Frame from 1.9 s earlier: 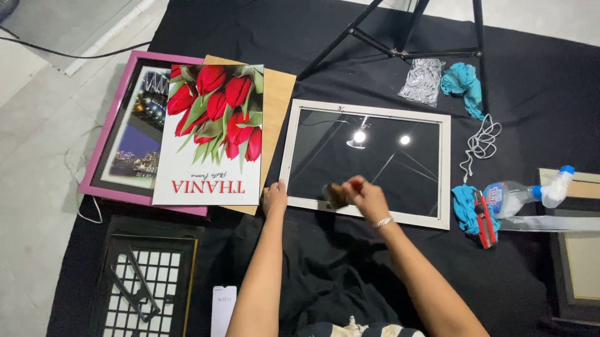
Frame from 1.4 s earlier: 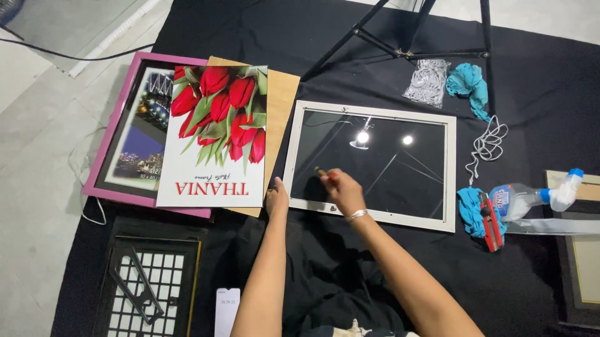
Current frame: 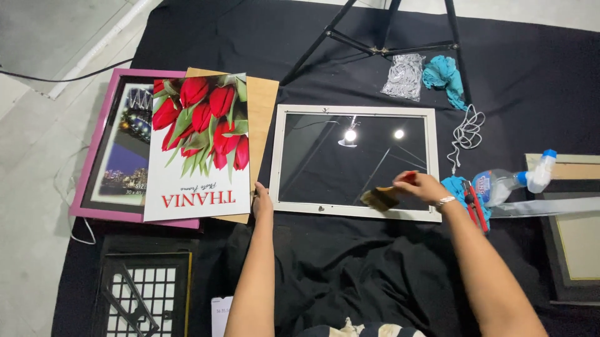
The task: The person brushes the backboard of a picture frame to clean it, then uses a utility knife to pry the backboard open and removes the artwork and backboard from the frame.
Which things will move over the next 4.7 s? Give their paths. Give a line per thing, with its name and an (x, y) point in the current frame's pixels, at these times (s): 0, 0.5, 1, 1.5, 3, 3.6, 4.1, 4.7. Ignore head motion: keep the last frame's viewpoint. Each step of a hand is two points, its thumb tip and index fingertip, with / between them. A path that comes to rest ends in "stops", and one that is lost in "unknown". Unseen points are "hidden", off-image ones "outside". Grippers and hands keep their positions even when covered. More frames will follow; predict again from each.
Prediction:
paintbrush with red handle: (389, 193) (415, 200) (451, 186) (302, 191) (299, 168) (421, 175) (338, 172) (305, 148)
right hand: (391, 186)/(397, 187) (414, 192)/(421, 191) (448, 182)/(455, 183) (307, 183)/(309, 183) (305, 162)/(309, 161) (431, 168)/(440, 177) (346, 164)/(353, 169) (309, 140)/(314, 140)

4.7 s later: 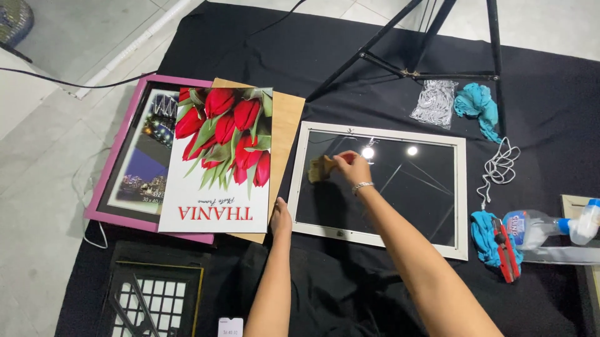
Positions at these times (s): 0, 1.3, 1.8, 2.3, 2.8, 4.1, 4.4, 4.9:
paintbrush with red handle: (327, 166) (318, 179) (351, 163) (479, 172) (319, 178) (453, 148) (482, 143) (464, 148)
right hand: (333, 158)/(338, 158) (322, 167)/(329, 170) (361, 156)/(367, 156) (474, 169)/(483, 168) (324, 167)/(330, 171) (471, 145)/(472, 152) (478, 144)/(483, 141) (466, 145)/(471, 147)

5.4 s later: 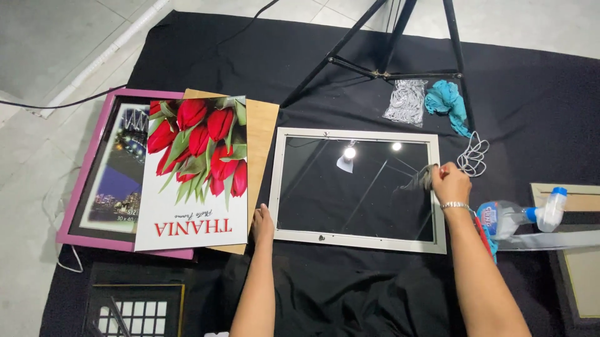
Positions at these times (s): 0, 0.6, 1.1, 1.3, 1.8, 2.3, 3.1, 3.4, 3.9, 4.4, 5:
paintbrush with red handle: (431, 175) (452, 217) (431, 217) (366, 215) (299, 201) (293, 223) (446, 211) (360, 201) (295, 187) (402, 192) (369, 174)
left hand: (262, 202)/(259, 208) (267, 205)/(265, 210) (266, 208)/(265, 211) (267, 210)/(267, 213) (266, 212)/(267, 216) (269, 209)/(268, 213) stops
right hand: (436, 168)/(441, 174) (450, 214)/(455, 216) (428, 212)/(435, 218) (371, 212)/(376, 215) (302, 199)/(305, 202) (298, 220)/(299, 220) (443, 208)/(447, 209) (363, 196)/(368, 199) (299, 180)/(302, 183) (415, 184)/(419, 189) (370, 171)/(374, 174)

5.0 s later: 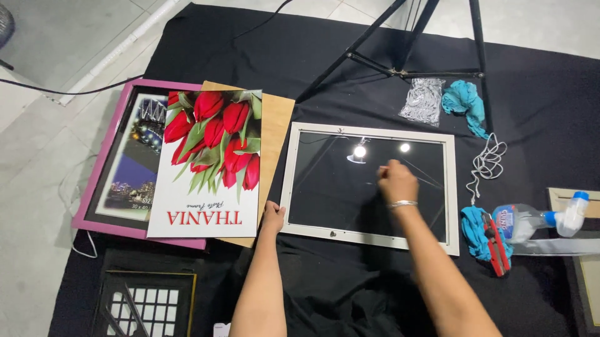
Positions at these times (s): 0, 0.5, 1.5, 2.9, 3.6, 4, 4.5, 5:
paintbrush with red handle: (383, 172) (301, 162) (408, 159) (471, 140) (362, 143) (290, 139) (310, 136) (303, 206)
right hand: (384, 169)/(389, 173) (306, 154)/(309, 157) (411, 157)/(415, 160) (468, 138)/(475, 141) (350, 142)/(349, 138) (290, 143)/(289, 136) (313, 131)/(318, 135) (309, 203)/(313, 204)

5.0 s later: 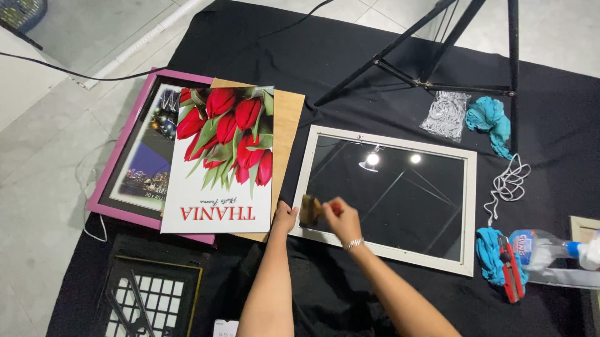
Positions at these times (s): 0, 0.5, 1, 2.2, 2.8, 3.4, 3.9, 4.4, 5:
paintbrush with red handle: (317, 211) (342, 223) (458, 248) (470, 192) (476, 154) (412, 158) (313, 142) (388, 157) (495, 204)
right hand: (324, 208)/(327, 209) (350, 218)/(352, 216) (469, 241)/(472, 241) (466, 191)/(472, 193) (471, 160)/(479, 154) (399, 171)/(397, 165) (313, 155)/(310, 147) (397, 154)/(400, 153) (487, 210)/(490, 201)

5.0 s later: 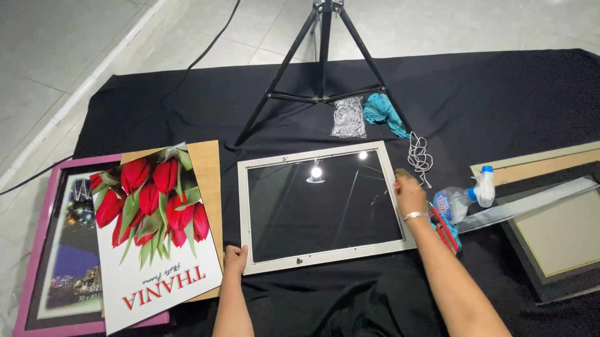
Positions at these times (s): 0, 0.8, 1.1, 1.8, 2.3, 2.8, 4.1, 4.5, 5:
paintbrush with red handle: (400, 180) (259, 228) (297, 222) (371, 209) (269, 241) (379, 220) (274, 244) (353, 231) (395, 215)
right hand: (397, 187)/(396, 178) (258, 230)/(261, 227) (301, 221)/(302, 218) (371, 208)/(375, 210) (270, 239)/(272, 237) (384, 208)/(389, 215) (277, 242)/(279, 238) (360, 225)/(360, 222) (400, 215)/(404, 216)

